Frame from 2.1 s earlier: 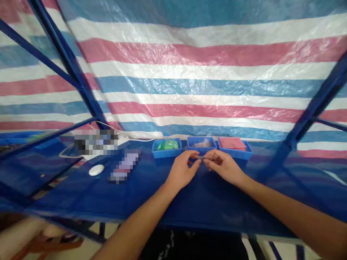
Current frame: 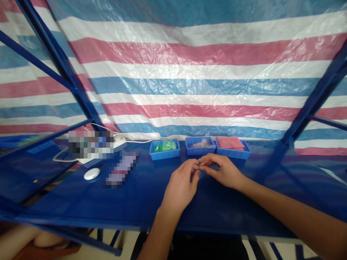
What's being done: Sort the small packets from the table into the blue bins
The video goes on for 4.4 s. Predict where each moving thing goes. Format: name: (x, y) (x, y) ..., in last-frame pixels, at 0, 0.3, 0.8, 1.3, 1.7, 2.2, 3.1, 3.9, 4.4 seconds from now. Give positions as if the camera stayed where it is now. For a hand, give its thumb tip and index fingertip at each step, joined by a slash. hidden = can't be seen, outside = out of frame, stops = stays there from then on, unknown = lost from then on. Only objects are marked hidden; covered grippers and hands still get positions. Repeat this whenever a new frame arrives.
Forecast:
small clear packet: (198, 168) (194, 165) (190, 167) (190, 154) (202, 158) (201, 160) stops
left hand: (197, 172)/(201, 164) (189, 168)/(189, 164) (188, 169)/(191, 169) (189, 154)/(192, 154) (199, 160)/(202, 153) (198, 159)/(199, 157) (202, 163)/(200, 157) (202, 162)/(207, 161) (203, 162)/(204, 162)
right hand: (202, 168)/(198, 163) (204, 162)/(201, 157) (217, 161)/(209, 162) (215, 159)/(208, 159) (211, 161)/(202, 159) (207, 160)/(202, 153) (206, 160)/(203, 156) stops

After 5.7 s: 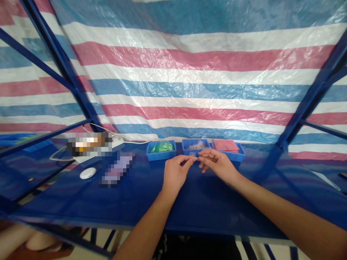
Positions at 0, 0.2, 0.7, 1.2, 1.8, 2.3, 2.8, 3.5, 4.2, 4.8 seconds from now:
left hand: (194, 159)/(195, 158) (193, 156)/(197, 155) (195, 158)/(197, 156) (195, 157)/(197, 154) (190, 156)/(190, 154) (197, 161)/(198, 157) (197, 160)/(198, 157) (197, 160)/(200, 158) (196, 164)/(202, 162) (198, 163)/(203, 166)
right hand: (201, 160)/(199, 155) (201, 159)/(199, 154) (201, 159)/(200, 154) (203, 156)/(200, 153) (206, 153)/(204, 152) (205, 157)/(203, 154) (204, 161)/(201, 160) stops

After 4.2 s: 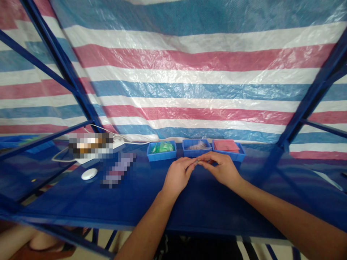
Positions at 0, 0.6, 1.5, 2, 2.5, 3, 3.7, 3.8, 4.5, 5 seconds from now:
left hand: (196, 165)/(202, 162) (198, 163)/(203, 166) (198, 162)/(202, 165) (198, 163)/(202, 166) (197, 162)/(200, 157) (197, 164)/(203, 161) (195, 162)/(199, 161) (194, 160)/(197, 160) (198, 163)/(194, 154) (194, 162)/(195, 157)

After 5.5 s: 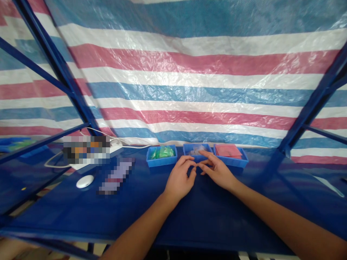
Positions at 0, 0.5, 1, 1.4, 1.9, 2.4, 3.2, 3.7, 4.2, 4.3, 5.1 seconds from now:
blue plastic bin: (231, 157) (231, 157) (231, 157) (231, 157) (231, 157) (231, 157) (231, 157) (231, 157) (230, 157) (231, 158) (216, 173)
stack of red packets: (228, 150) (228, 150) (228, 150) (228, 150) (228, 150) (228, 150) (228, 150) (228, 150) (227, 152) (229, 152) (214, 165)
left hand: (195, 169)/(199, 166) (184, 164)/(190, 162) (184, 165)/(190, 160) (186, 166)/(192, 160) (188, 170)/(193, 162) (188, 168)/(193, 163) (189, 172)/(195, 165) (189, 172)/(194, 170) (184, 173)/(189, 171) (183, 171)/(188, 171) (181, 168)/(186, 163)
right hand: (201, 165)/(199, 152) (195, 163)/(193, 153) (199, 163)/(194, 152) (201, 164)/(195, 154) (203, 160)/(199, 154) (208, 157)/(202, 155) (212, 153)/(210, 146) (207, 161)/(206, 145) (230, 164)/(227, 142) (235, 165)/(230, 145) (225, 179)/(214, 161)

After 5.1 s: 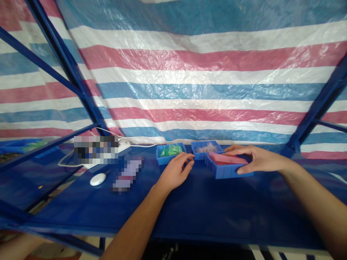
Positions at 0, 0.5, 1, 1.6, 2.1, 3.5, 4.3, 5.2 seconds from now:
blue plastic bin: (229, 166) (221, 170) (216, 160) (213, 159) (211, 161) (248, 131) (241, 146) (245, 146)
stack of red packets: (227, 159) (217, 163) (211, 159) (204, 160) (197, 161) (209, 172) (207, 173) (207, 173)
left hand: (194, 163)/(197, 158) (198, 171)/(213, 166) (202, 174)/(208, 167) (203, 172)/(203, 168) (200, 170)/(201, 162) (212, 185)/(214, 165) (205, 187)/(210, 166) (211, 188)/(217, 164)
right hand: (239, 172)/(225, 155) (228, 174)/(220, 138) (222, 163)/(223, 135) (218, 173)/(215, 140) (213, 172)/(215, 139) (251, 130)/(262, 118) (247, 154)/(242, 142) (219, 160)/(214, 152)

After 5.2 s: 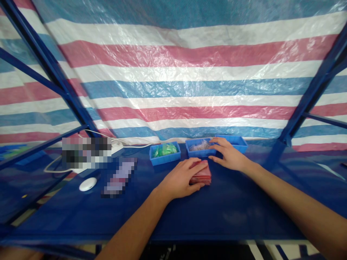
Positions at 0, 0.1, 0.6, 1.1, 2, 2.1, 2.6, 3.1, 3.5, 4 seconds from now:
stack of red packets: (200, 173) (200, 173) (200, 173) (200, 173) (191, 165) (190, 165) (191, 167) (194, 167) stops
blue plastic bin: (201, 148) (203, 149) (206, 150) (204, 149) (221, 149) (223, 147) (224, 155) (225, 154) (221, 154) (216, 155)
pile of small clear packets: (201, 146) (203, 147) (206, 150) (206, 147) (222, 144) (223, 142) (219, 153) (218, 154) (208, 162) (206, 161)
left hand: (203, 187)/(210, 163) (202, 187)/(208, 163) (202, 189)/(210, 165) (201, 185)/(209, 165) (207, 180)/(194, 153) (208, 183)/(194, 153) (191, 164)/(186, 153) (190, 163)/(187, 154) (194, 168)/(192, 154) (195, 169)/(193, 156)
right hand: (212, 158)/(208, 150) (212, 158)/(210, 152) (213, 161)/(210, 138) (210, 157)/(213, 131) (231, 149)/(226, 125) (233, 148)/(229, 123) (234, 152)/(228, 123) (231, 153)/(228, 122) (217, 154)/(220, 126) (212, 170)/(220, 130)

